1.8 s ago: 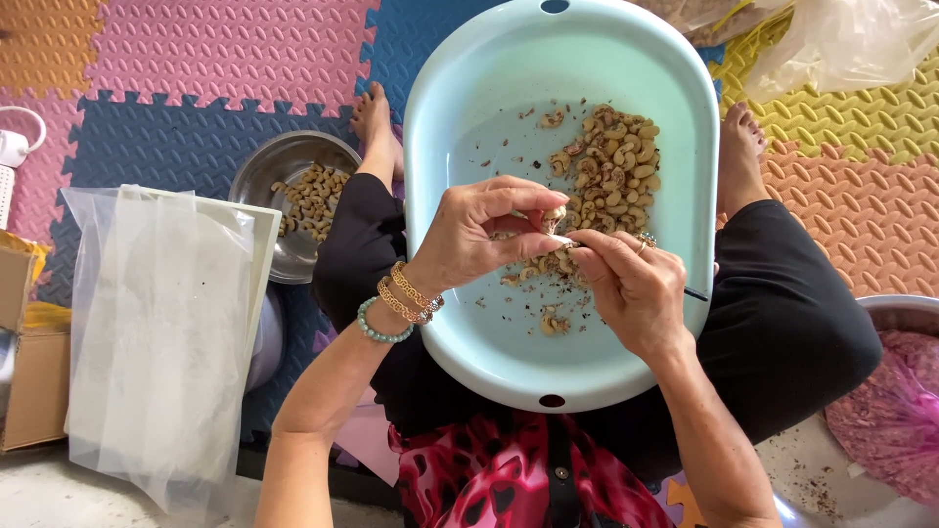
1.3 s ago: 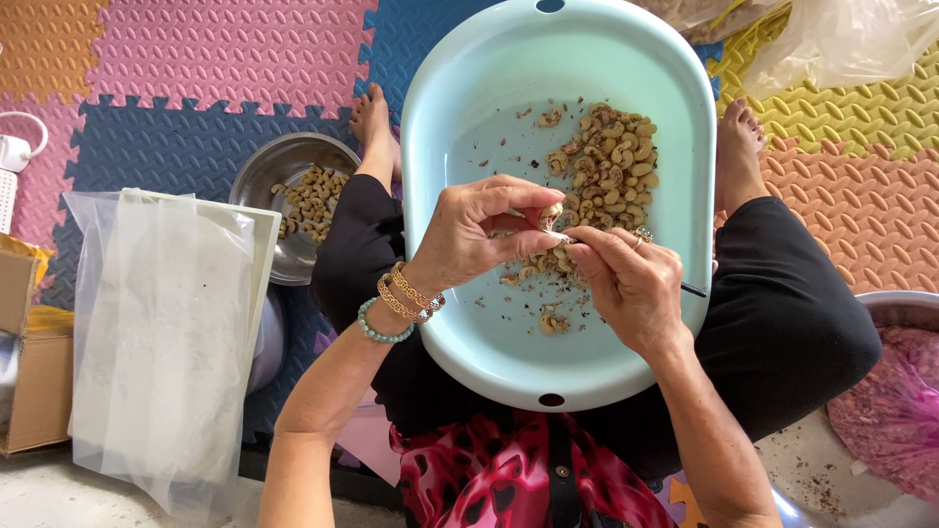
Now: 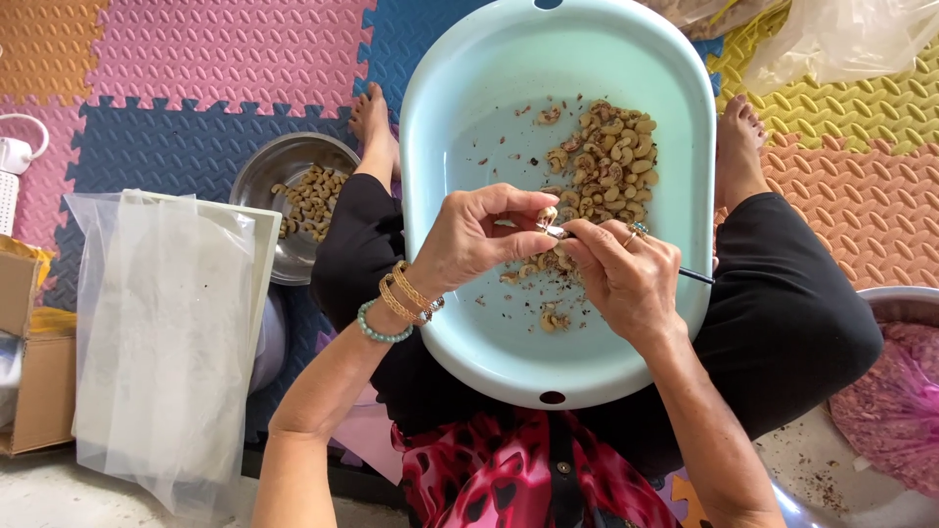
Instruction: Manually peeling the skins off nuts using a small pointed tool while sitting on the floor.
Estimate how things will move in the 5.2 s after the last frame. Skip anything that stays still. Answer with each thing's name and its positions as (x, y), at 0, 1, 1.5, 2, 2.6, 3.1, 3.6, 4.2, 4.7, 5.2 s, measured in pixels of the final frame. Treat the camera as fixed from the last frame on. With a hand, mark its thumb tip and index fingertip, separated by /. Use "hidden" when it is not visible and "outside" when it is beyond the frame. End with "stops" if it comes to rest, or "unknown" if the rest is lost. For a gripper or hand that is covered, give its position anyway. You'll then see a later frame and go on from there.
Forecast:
right hand: (574, 236)/(571, 226) (588, 232)/(577, 231) (583, 235)/(570, 233) (593, 239)/(576, 230) (572, 239)/(569, 227) (580, 234)/(573, 219) (573, 243)/(569, 231) (571, 243)/(569, 233) (575, 241)/(571, 228) (587, 236)/(576, 221)

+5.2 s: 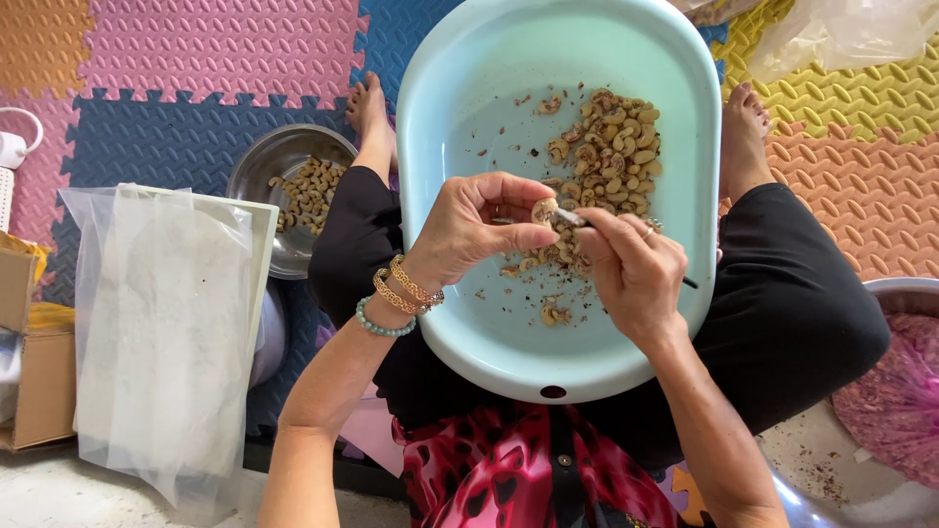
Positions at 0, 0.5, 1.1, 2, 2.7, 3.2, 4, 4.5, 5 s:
right hand: (589, 228)/(578, 212) (577, 236)/(569, 226) (580, 232)/(574, 218) (578, 234)/(570, 226) (575, 238)/(570, 230) (572, 237)/(567, 229) (575, 231)/(568, 220) (584, 226)/(576, 213) (575, 233)/(567, 225)

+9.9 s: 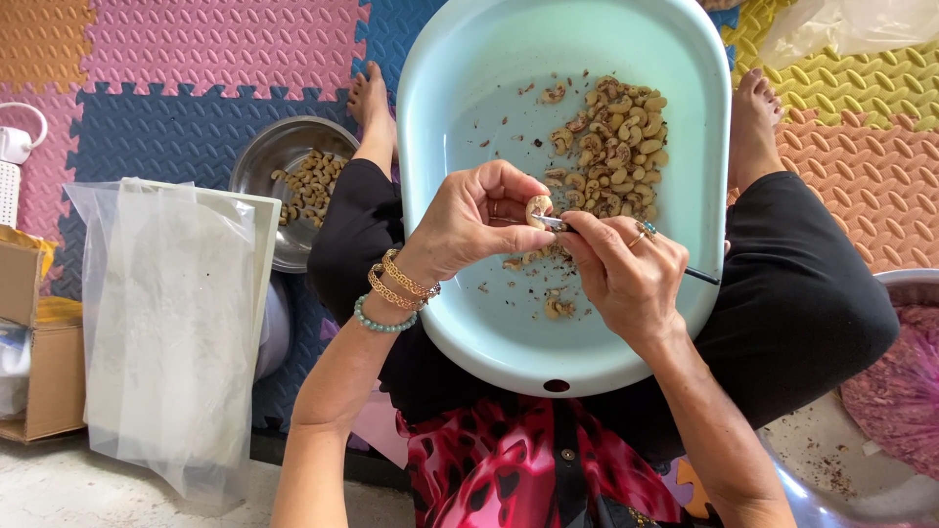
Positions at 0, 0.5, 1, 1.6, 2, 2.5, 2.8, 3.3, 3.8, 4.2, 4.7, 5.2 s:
single pale cashew nut: (537, 210) (540, 212) (541, 201) (545, 203) (557, 212) (561, 201) (552, 200) (549, 194) (547, 197) (546, 202) (547, 194) (548, 202)
left hand: (545, 240)/(541, 195) (546, 245)/(544, 201) (551, 235)/(543, 187) (554, 235)/(549, 191) (554, 235)/(561, 200) (546, 198)/(558, 181) (554, 212)/(558, 183) (552, 211)/(545, 183) (551, 214)/(545, 192) (547, 213)/(547, 194) (546, 211)/(548, 187) (541, 220)/(547, 200)
right hand: (573, 231)/(571, 220) (570, 231)/(565, 223) (571, 225)/(564, 213) (576, 220)/(572, 207) (583, 209)/(574, 202) (592, 213)/(581, 203) (588, 215)/(577, 207) (588, 220)/(578, 210) (584, 222)/(580, 213) (591, 220)/(584, 208) (586, 223)/(582, 212) (584, 223)/(580, 212)

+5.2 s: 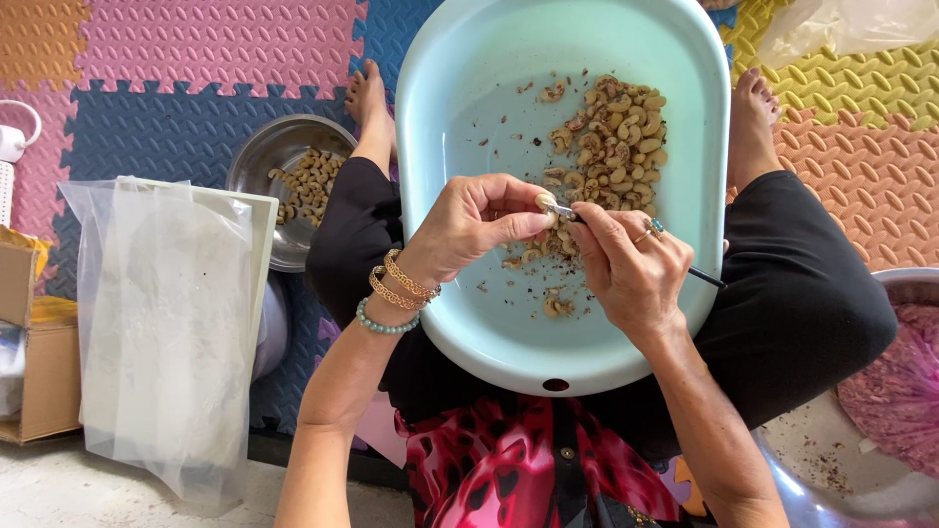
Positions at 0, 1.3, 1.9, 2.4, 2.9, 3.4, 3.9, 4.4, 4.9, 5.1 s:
right hand: (582, 223)/(578, 212) (601, 220)/(593, 209) (586, 220)/(577, 211) (581, 221)/(578, 209) (593, 214)/(581, 209) (588, 214)/(575, 211) (587, 221)/(587, 209) (582, 217)/(586, 209) stops

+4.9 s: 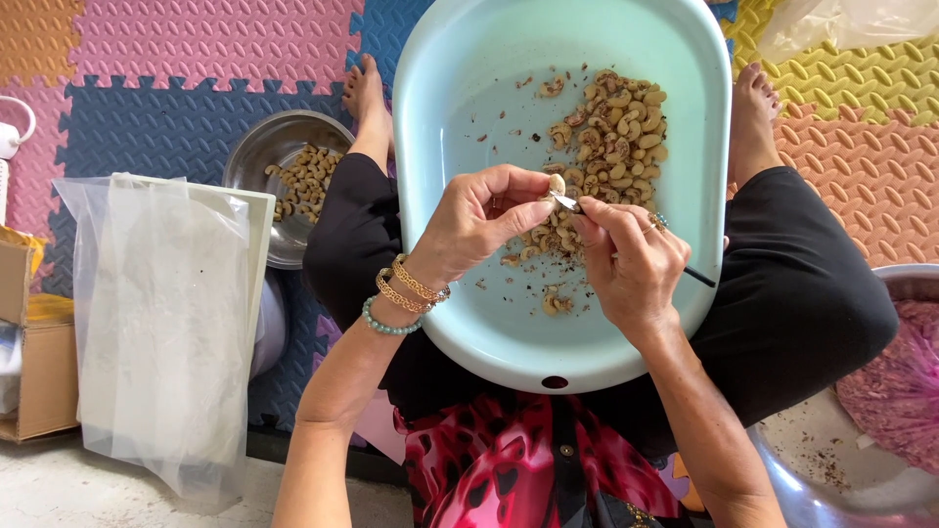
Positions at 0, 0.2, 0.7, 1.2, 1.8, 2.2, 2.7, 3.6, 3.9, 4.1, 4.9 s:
small black-handled peeling knife: (632, 239) (635, 239) (632, 238) (635, 239) (633, 230) (627, 217) (642, 225) (656, 244) (654, 245) (651, 243) (636, 245)
single pale cashew nut: (556, 186) (557, 186) (554, 185) (554, 185) (569, 198) (570, 191) (566, 190) (560, 197) (562, 198) (563, 197) (572, 200)
left hand: (548, 209)/(552, 186) (550, 211)/(554, 188) (546, 208)/(550, 184) (547, 209)/(551, 185) (560, 222)/(566, 192) (553, 199)/(557, 176) (540, 181)/(556, 166) (541, 189)/(554, 171) (544, 189)/(556, 173) (545, 188)/(557, 172) (552, 189)/(567, 171)
right hand: (582, 212)/(586, 204) (583, 209)/(590, 202) (586, 213)/(590, 206) (584, 212)/(589, 205) (581, 200)/(585, 188) (587, 201)/(597, 193) (591, 208)/(600, 184) (592, 223)/(584, 208) (596, 221)/(588, 206) (596, 217)/(588, 203) (600, 213)/(589, 195)

